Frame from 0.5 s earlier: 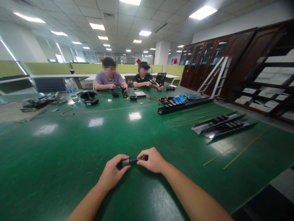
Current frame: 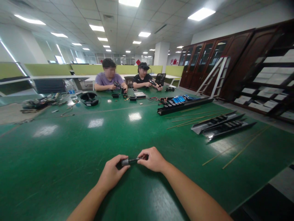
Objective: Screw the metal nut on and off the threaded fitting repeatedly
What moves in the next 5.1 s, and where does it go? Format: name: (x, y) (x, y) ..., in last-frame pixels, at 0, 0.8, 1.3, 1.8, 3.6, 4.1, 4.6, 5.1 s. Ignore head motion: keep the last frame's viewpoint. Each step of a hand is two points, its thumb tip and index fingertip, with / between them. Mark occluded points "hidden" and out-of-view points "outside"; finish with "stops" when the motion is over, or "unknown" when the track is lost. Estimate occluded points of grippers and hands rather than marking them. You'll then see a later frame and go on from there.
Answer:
black and silver threaded fitting: (125, 162) hidden hidden hidden hidden hidden (79, 176) (125, 161)
right hand: (139, 161)/(137, 159) (138, 160)/(138, 158) (138, 160)/(137, 159) (134, 171)/(133, 168) (136, 169)/(135, 168) (136, 170)/(135, 169) (136, 171)/(135, 169) (138, 167)/(135, 155)

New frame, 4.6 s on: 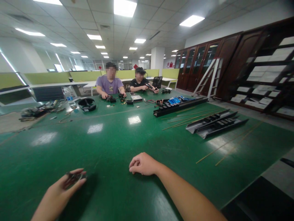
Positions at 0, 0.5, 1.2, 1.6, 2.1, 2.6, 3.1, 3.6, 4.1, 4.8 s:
black and silver threaded fitting: (75, 178) (120, 162) (121, 165) stops
left hand: (91, 176)/(91, 168) (125, 164)/(125, 156) (124, 167)/(123, 162) (125, 169)/(126, 164) (126, 170)/(126, 164) (126, 170)/(126, 164) (126, 170)/(126, 164) stops
right hand: (131, 172)/(130, 170) (133, 167)/(130, 156) (130, 171)/(127, 158) (130, 171)/(127, 163) (130, 171)/(128, 166) (130, 170)/(129, 167) (130, 170)/(129, 166) (130, 169)/(130, 166) (131, 169)/(132, 165) (132, 167)/(133, 164)

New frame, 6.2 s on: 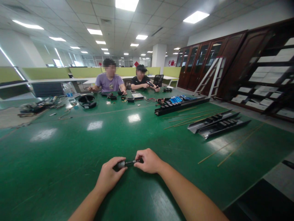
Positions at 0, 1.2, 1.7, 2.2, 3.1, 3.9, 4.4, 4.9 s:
black and silver threaded fitting: (122, 165) hidden hidden hidden hidden hidden hidden (88, 172)
right hand: (135, 165)/(137, 162) (135, 165)/(137, 162) (135, 166)/(137, 163) (133, 169)/(136, 165) (132, 169)/(133, 166) (132, 169)/(132, 167) (132, 169)/(132, 167) (133, 170)/(133, 164)

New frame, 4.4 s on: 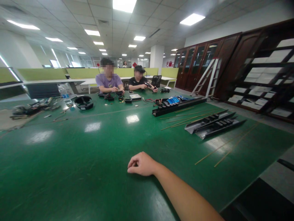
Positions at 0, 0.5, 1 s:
black and silver threaded fitting: hidden (81, 176) (117, 167)
right hand: (128, 172)/(128, 170) (129, 173)/(129, 166) (129, 172)/(126, 157)

